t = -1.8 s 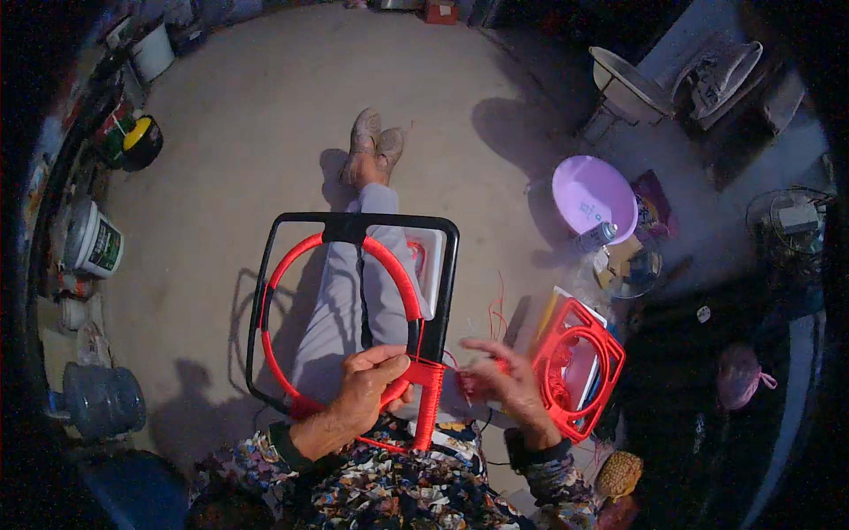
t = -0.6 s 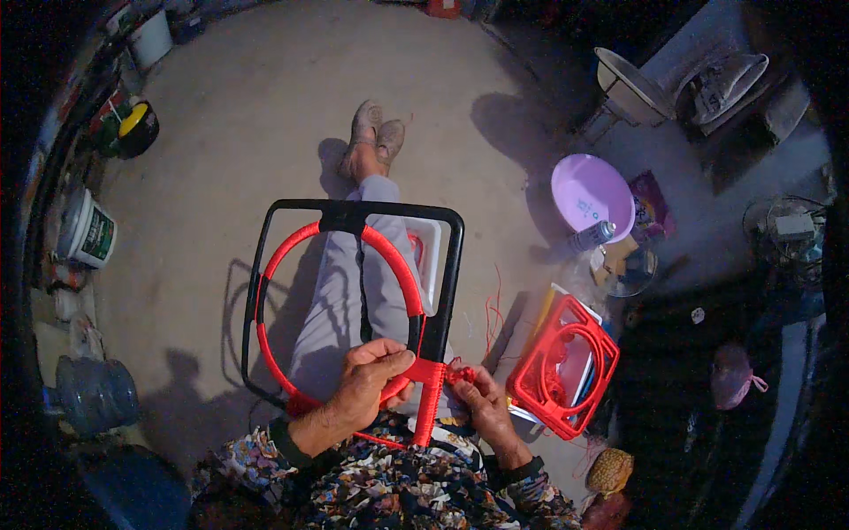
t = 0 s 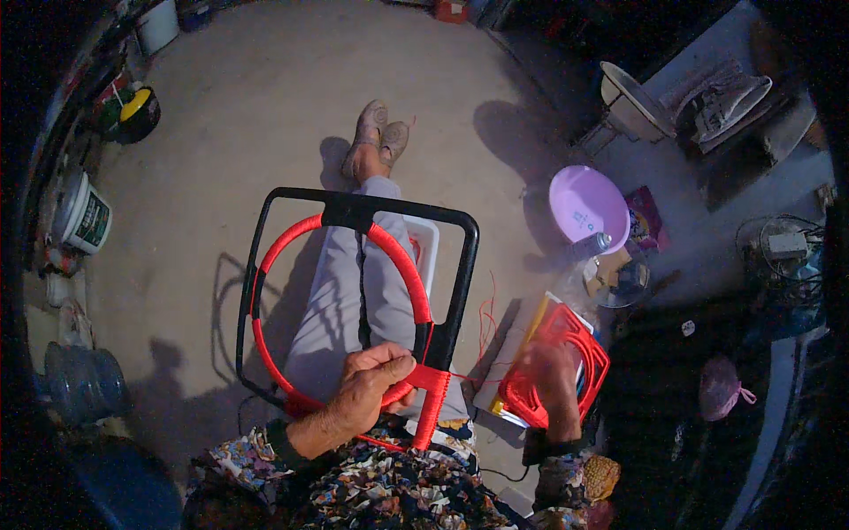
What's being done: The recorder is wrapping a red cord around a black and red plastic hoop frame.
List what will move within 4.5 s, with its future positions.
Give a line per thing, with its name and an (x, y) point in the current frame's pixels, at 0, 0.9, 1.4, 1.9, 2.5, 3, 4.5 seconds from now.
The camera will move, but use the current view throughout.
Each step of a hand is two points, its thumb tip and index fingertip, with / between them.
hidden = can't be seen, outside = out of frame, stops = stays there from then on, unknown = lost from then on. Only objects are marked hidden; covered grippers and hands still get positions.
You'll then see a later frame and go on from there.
bundle of red cord: (541, 360) (470, 296) (452, 298) (437, 297) (414, 303) (409, 308) (482, 375)
left hand: (409, 360)/(411, 365) (405, 361)/(404, 348) (397, 350)/(404, 346) (412, 354)/(419, 348) (408, 354)/(414, 349) stops
right hand: (546, 343)/(537, 341) (407, 336)/(401, 319) (406, 346)/(402, 330) (480, 358)/(476, 357) (433, 352)/(417, 342) (440, 332)/(433, 322) (461, 381)/(456, 386)

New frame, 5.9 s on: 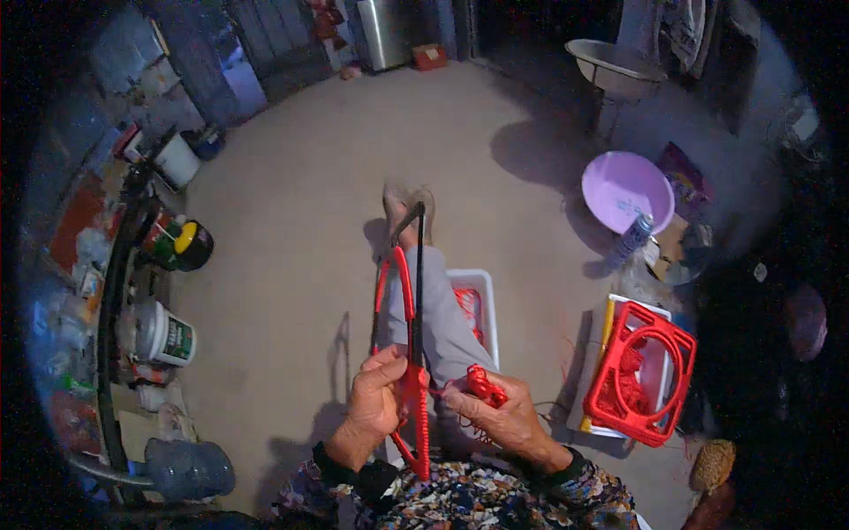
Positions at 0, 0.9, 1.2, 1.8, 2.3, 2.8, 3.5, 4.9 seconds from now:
black and red hoop frame: (403, 339) (396, 324) (417, 358) (420, 381) (419, 383) (421, 385) (415, 381) (408, 379)
bundle of red cord: (483, 390) (491, 345) (513, 370) (514, 413) (521, 416) (538, 413) (531, 346) (420, 409)
left hand: (396, 357)/(408, 356) (403, 348)/(415, 341) (440, 379)/(449, 378) (454, 412)/(459, 414) (457, 410)/(468, 417) (459, 411)/(471, 418) (443, 416)/(460, 421) (432, 415)/(445, 414)
right hand: (449, 397)/(451, 395) (462, 364)/(466, 357) (490, 377)/(494, 380) (489, 424)/(496, 422) (493, 423)/(501, 424) (551, 394)/(539, 388) (541, 348)/(530, 330) (458, 413)/(446, 399)

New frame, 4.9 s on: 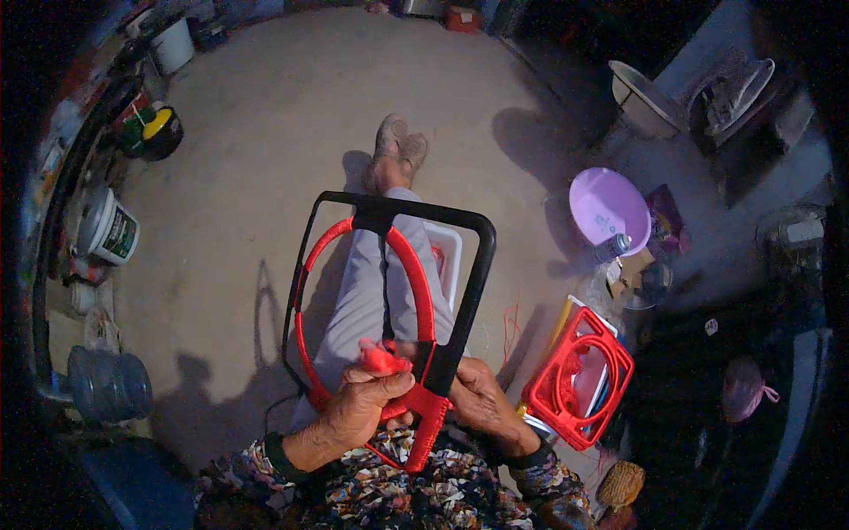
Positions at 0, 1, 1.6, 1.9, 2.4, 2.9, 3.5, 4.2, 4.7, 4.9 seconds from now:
bundle of red cord: (389, 360) (435, 367) (400, 352) (394, 347) (511, 398) (584, 386) (459, 403) (482, 406) (548, 442) (532, 438)
left hand: (403, 369)/(413, 371) (403, 367)/(413, 366) (417, 367)/(426, 371) (403, 375)/(411, 369) (408, 366)/(413, 334) (412, 369)/(420, 360) (400, 368)/(412, 360) (391, 366)/(404, 358) (399, 370)/(407, 363) (406, 366)/(412, 364)
right hand: (432, 372)/(421, 354) (537, 396)/(543, 406) (607, 335)/(583, 345) (399, 371)/(397, 336) (556, 368)/(543, 364) (566, 386)/(568, 376) (440, 407)/(433, 404) (460, 407)/(458, 385) (565, 426)/(560, 430) (531, 418)/(529, 406)

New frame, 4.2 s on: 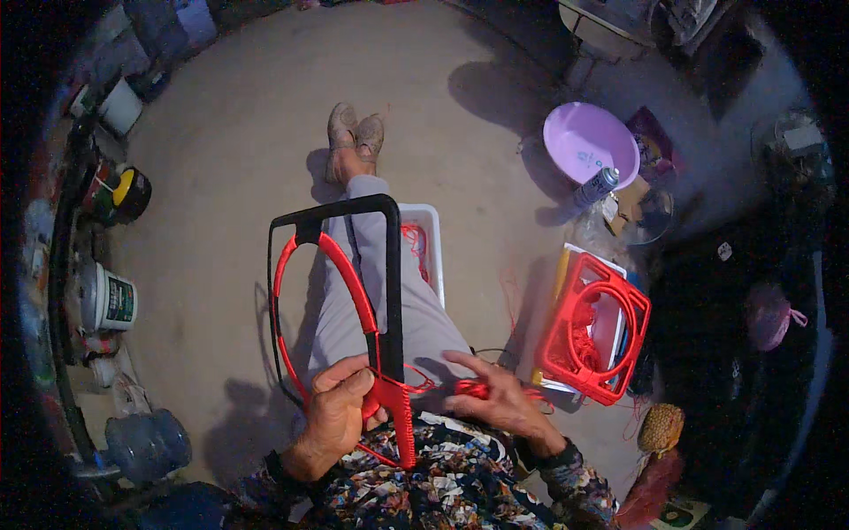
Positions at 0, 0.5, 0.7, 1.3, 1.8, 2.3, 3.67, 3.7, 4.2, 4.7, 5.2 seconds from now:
bundle of red cord: (478, 391) (565, 411) (547, 409) (471, 400) (478, 397) (482, 400) (475, 364) (476, 364) (486, 332) (391, 322) (400, 343)
left hand: (364, 372)/(379, 359) (374, 373)/(385, 363) (380, 368)/(391, 362) (383, 368)/(390, 366) (394, 371)/(395, 374) (394, 382)/(398, 392) (399, 342)/(408, 362) (399, 342)/(408, 362) (402, 345)/(413, 354) (400, 349)/(406, 339) (393, 355)/(402, 337)
right hand: (453, 396)/(448, 373) (580, 391)/(576, 396) (542, 389)/(539, 374) (450, 393)/(461, 410) (463, 394)/(470, 409) (484, 394)/(474, 392) (469, 354)/(462, 355) (472, 355)/(464, 351) (471, 340)/(472, 313) (410, 333)/(403, 318) (399, 332)/(400, 319)

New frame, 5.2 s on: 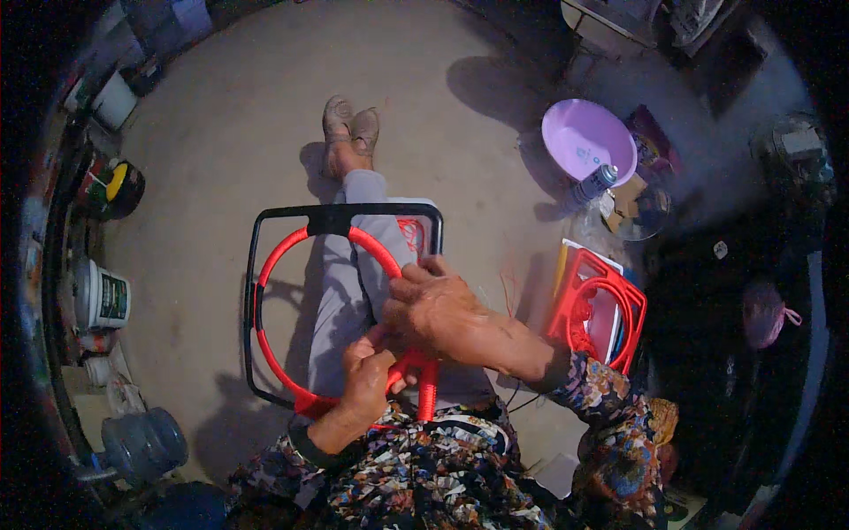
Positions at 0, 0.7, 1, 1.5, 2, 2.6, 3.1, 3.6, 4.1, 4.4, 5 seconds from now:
black and red hoop frame: (341, 315) (339, 315) (340, 316) (333, 312) (325, 309) (324, 314) (320, 319) (325, 314) (338, 318) (342, 316) (334, 319)
bundle of red cord: (403, 339) (419, 299) (409, 289) (407, 293) (395, 300) (404, 296) (377, 319) (557, 277) (441, 307) (429, 282) (402, 306)
left hand: (396, 352)/(404, 333) (395, 338)/(398, 347) (390, 336)/(396, 346) (384, 343)/(395, 346) (377, 348)/(392, 359) (380, 345)/(389, 339) (382, 345)/(381, 326) (373, 355)/(377, 359) (378, 351)/(380, 325) (387, 345)/(395, 335) (384, 344)/(393, 332)
right hand: (403, 328)/(404, 315) (444, 336)/(440, 314) (487, 292)/(486, 281) (438, 342)/(431, 333) (422, 332)/(412, 324) (428, 351)/(426, 335) (396, 317)/(391, 300) (580, 269)/(569, 272) (378, 348)/(373, 332) (387, 337)/(390, 324) (423, 340)/(409, 330)

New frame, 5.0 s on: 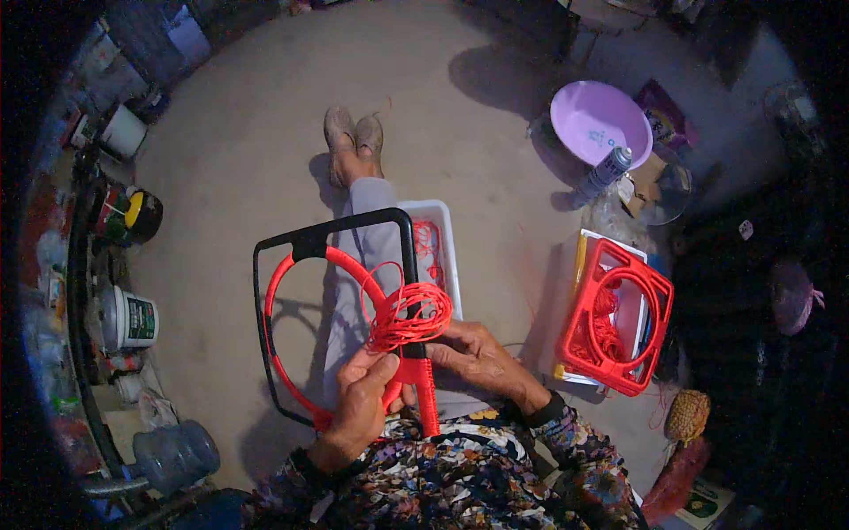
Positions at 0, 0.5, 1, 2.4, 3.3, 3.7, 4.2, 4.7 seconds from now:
bundle of red cord: (409, 315) (432, 349) (627, 317) (492, 375) (471, 342) (481, 317) (400, 315) (375, 332)
left hand: (391, 354)/(402, 341) (393, 358)/(400, 343) (389, 356)/(397, 335) (396, 352)/(408, 354) (404, 355)/(419, 363) (406, 356)/(422, 368) (406, 353)/(418, 350) (400, 352)/(408, 354)
right hand: (430, 350)/(417, 339) (495, 364)/(490, 349) (620, 311)/(618, 313) (484, 370)/(481, 381) (459, 342)/(462, 349) (475, 304)/(465, 291) (418, 330)/(412, 322) (445, 343)/(436, 336)

